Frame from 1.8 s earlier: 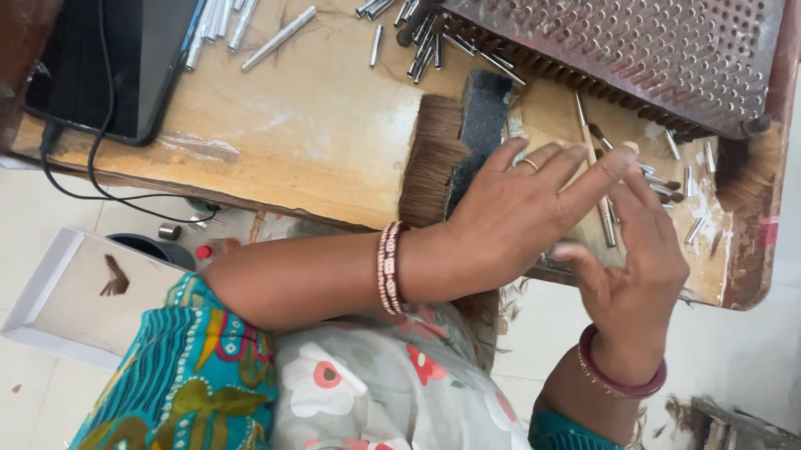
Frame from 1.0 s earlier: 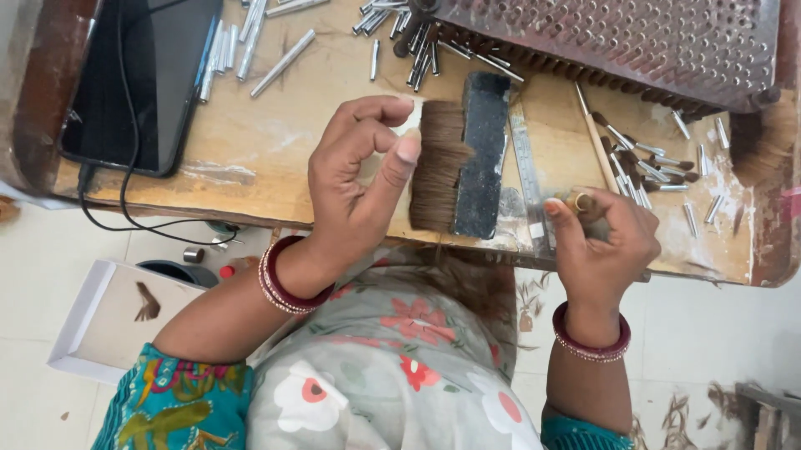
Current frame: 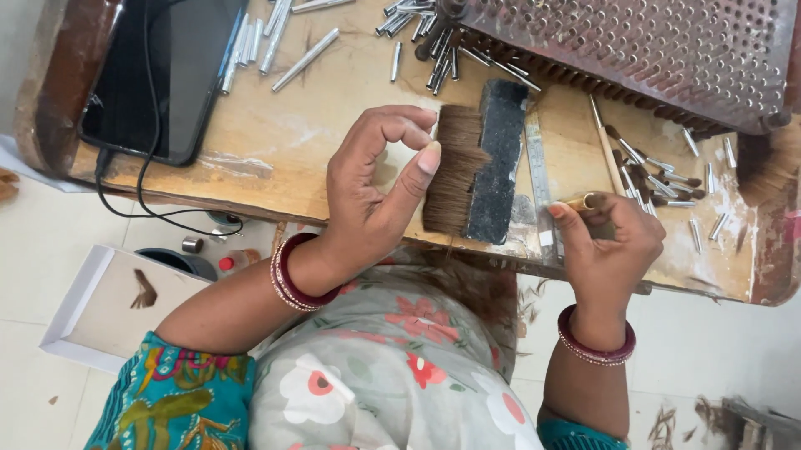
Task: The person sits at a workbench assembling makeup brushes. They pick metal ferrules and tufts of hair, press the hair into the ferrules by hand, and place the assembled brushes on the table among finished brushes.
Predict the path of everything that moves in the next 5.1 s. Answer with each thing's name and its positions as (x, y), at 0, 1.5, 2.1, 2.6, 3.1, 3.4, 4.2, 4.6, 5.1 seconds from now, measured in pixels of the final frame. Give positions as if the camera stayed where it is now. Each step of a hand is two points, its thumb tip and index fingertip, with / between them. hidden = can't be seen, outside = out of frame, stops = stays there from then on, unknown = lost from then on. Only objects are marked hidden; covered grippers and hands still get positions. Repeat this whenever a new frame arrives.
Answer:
small brass cup mould: (581, 202) (547, 200) stops
silver metal ferrule: hidden hidden hidden (533, 233) (530, 251) (531, 255) (512, 251) (520, 264) (486, 215)
tuft of brown hair: (599, 200) hidden (615, 247) (585, 251) (553, 255) (552, 261) hidden hidden hidden
left hand: (430, 153)/(420, 151) (563, 241)/(547, 241) (417, 60)/(413, 45) (506, 233)/(518, 217) (501, 252)/(520, 235) (507, 257)/(525, 235) (506, 261)/(516, 243) (508, 272)/(524, 254) (500, 237)/(503, 228)
right hand: (552, 205)/(587, 207) (574, 262)/(583, 230) (631, 257)/(632, 247) (589, 250)/(578, 239) (571, 267)/(563, 252) (564, 276)/(568, 255) (533, 305)/(572, 230) (520, 353)/(598, 236) (560, 225)/(572, 213)

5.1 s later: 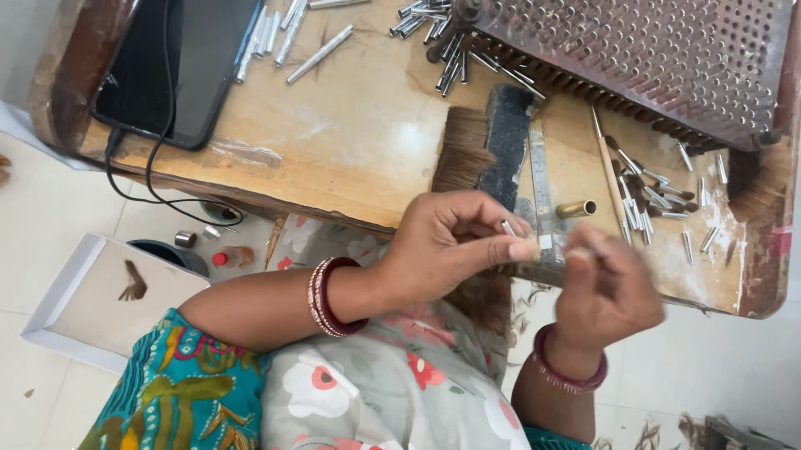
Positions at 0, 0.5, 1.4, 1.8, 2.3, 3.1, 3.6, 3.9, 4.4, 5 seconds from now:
wooden stick with metal ends: (611, 180) (617, 197) (536, 272) (609, 235) (579, 211) stops
silver metal ferrule: (509, 230) (491, 191) (489, 190) hidden hidden (523, 291) (535, 267) (547, 276) (567, 291) (651, 270)
tuft of brown hair: hidden hidden hidden (497, 197) (536, 265) (541, 254) (544, 248) (554, 260) (566, 270) (653, 249)
left hand: (522, 252)/(524, 244) (498, 212)/(494, 212) (497, 208)/(489, 212) (510, 222)/(489, 230) (540, 295)/(534, 272) (520, 257)/(512, 270) (538, 281)/(525, 286) (546, 291)/(531, 292) (505, 340)/(494, 321) (514, 332)/(519, 315)
right hand: (578, 245)/(588, 235) (629, 237)/(637, 242) (556, 297)/(564, 292) (611, 269)/(619, 261) (546, 302)/(546, 274) (529, 316)/(534, 297) (526, 297)/(538, 298) (500, 319)/(517, 306) (569, 295)/(577, 294) (639, 283)/(645, 281)

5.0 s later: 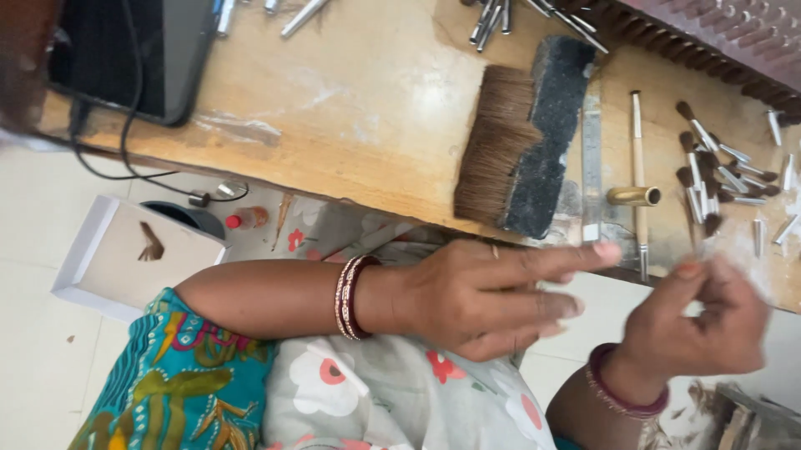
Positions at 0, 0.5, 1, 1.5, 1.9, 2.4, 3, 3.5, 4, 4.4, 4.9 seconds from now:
small brass cup mould: (635, 196) (635, 196) (635, 196) (635, 196) (635, 196) (635, 196) (635, 196) (635, 196) (635, 196) (635, 196) (644, 217)
tuft of brown hair: hidden hidden (495, 185) (505, 188) (523, 211) (552, 252) hidden hidden hidden (643, 193) (648, 213)
left hand: (537, 319)/(543, 299) (533, 238)/(530, 103) (469, 187)/(471, 117) (485, 203)/(475, 194) (534, 226)/(505, 219) (538, 235)/(525, 231) (583, 250)/(569, 243) (636, 209)/(692, 133) (626, 210)/(708, 134) (597, 168)/(617, 102) (477, 111)/(460, 98)
right hand: (689, 264)/(696, 261) (533, 228)/(556, 213) (498, 193)/(510, 192) (508, 190)/(529, 190) (553, 221)/(584, 227) (578, 253)/(587, 239) (618, 263)/(623, 245) (672, 190)/(662, 205) (644, 209)/(659, 198) (642, 207)/(753, 189) (591, 199)/(624, 206)

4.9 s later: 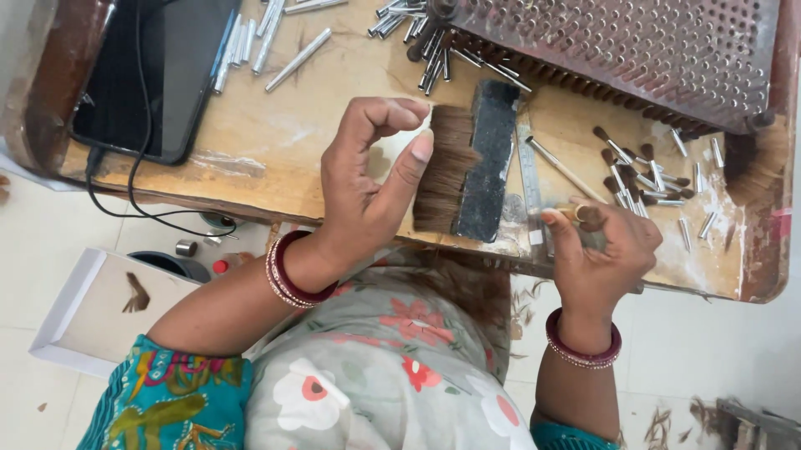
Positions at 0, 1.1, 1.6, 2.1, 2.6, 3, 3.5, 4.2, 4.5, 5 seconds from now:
small brass cup mould: (573, 215) (570, 198) (562, 200) (537, 200) stops
silver metal ferrule: hidden hidden hidden hidden hidden hidden hidden hidden (456, 54) (528, 239)
tuft of brown hair: (591, 216) hidden hidden (597, 239) hidden hidden hidden (609, 239) (591, 241) (559, 246)
left hand: (423, 137)/(407, 127) (419, 142)/(402, 131) (422, 141)/(407, 130) (564, 245)/(559, 222) (551, 250)/(540, 243) (531, 236)/(522, 230) (537, 254)/(533, 243) outside (428, 58)/(437, 31) (507, 245)/(521, 223)
right hand: (540, 208)/(570, 212) (549, 196)/(580, 207) (578, 191)/(591, 193) (633, 257)/(614, 250) (573, 259)/(568, 242) (521, 270)/(568, 223) (557, 250)/(563, 248) (619, 249)/(620, 247) (591, 242)/(599, 231) (577, 258)/(567, 245)

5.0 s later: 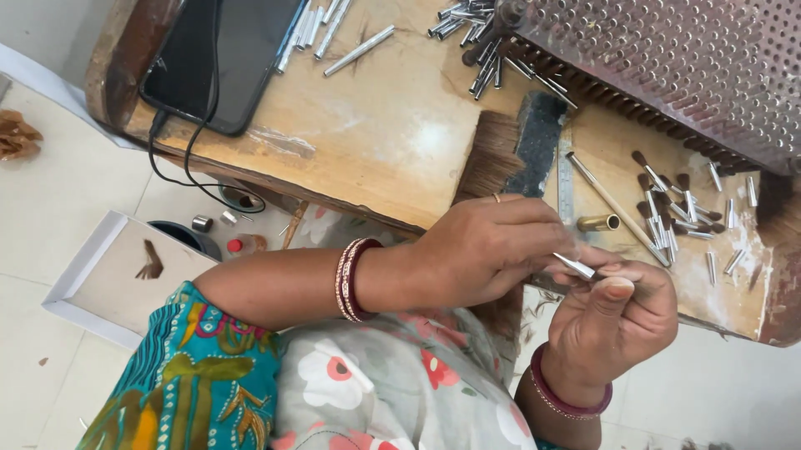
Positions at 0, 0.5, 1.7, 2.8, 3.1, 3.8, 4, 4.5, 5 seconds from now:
wooden stick with metal ends: (618, 209) (618, 209) (618, 209) (594, 290) (574, 274) (629, 210) stops
silver metal ferrule: (574, 265) (565, 272) (558, 297) (516, 174) (520, 184) (561, 270) (562, 288) (545, 291) (568, 285)
tuft of brown hair: (599, 276) (588, 287) hidden hidden hidden (561, 256) (566, 259) (578, 265) (589, 270)
left hand: (551, 268)/(569, 249) (546, 275)/(565, 258) (536, 299)/(547, 281) (512, 191)/(521, 185) (519, 197)/(523, 197) (553, 274)/(563, 258) (553, 273)/(557, 255) (544, 252)/(537, 261) (556, 300)/(561, 285)
right hand: (621, 290)/(607, 277) (587, 282)/(603, 274) (571, 317)/(590, 274) (607, 293)/(619, 297) (577, 280)/(589, 288) (555, 295)/(573, 273) (554, 298)/(563, 276) (539, 308)/(558, 293) (542, 305)/(552, 302)

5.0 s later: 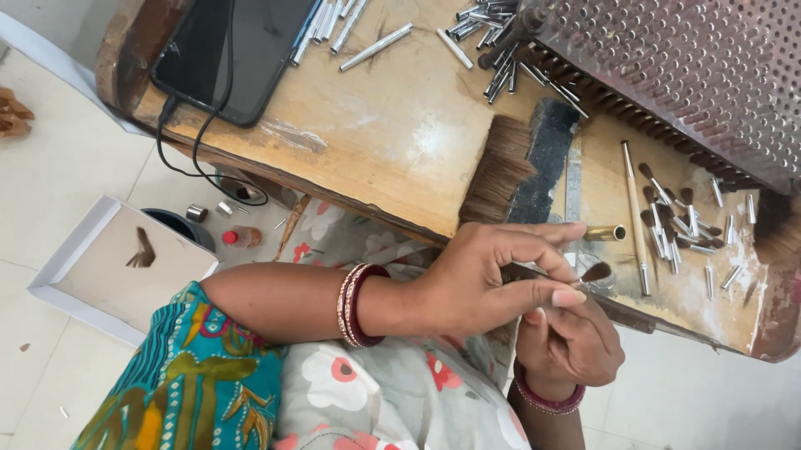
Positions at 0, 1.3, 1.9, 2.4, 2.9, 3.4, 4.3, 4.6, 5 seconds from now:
small brass cup mould: (605, 233) (605, 233) (605, 233) (605, 233) (605, 233) (605, 233) hidden hidden (625, 236)
silver metal ferrule: (574, 285) (621, 300) hidden hidden hidden hidden hidden hidden hidden
tuft of brown hair: (597, 271) (622, 276) hidden hidden hidden hidden hidden hidden hidden
tuft of brown hair: hidden hidden hidden (494, 203) (543, 207) (562, 251) hidden hidden (638, 242)
left hand: (566, 300)/(570, 285) (531, 333)/(521, 318) (535, 253)/(532, 144) (477, 212)/(483, 161) (481, 216)/(475, 203) (547, 255)/(538, 249) (618, 235)/(660, 190) (611, 257)/(710, 163) (555, 191)/(531, 185)
right hand: (546, 303)/(555, 301) (621, 301)/(630, 301) (528, 245)/(549, 242) (497, 211)/(507, 215) (533, 212)/(547, 216) (546, 259)/(565, 251) (636, 233)/(634, 239) (583, 261)/(663, 224) (585, 227)/(612, 227)

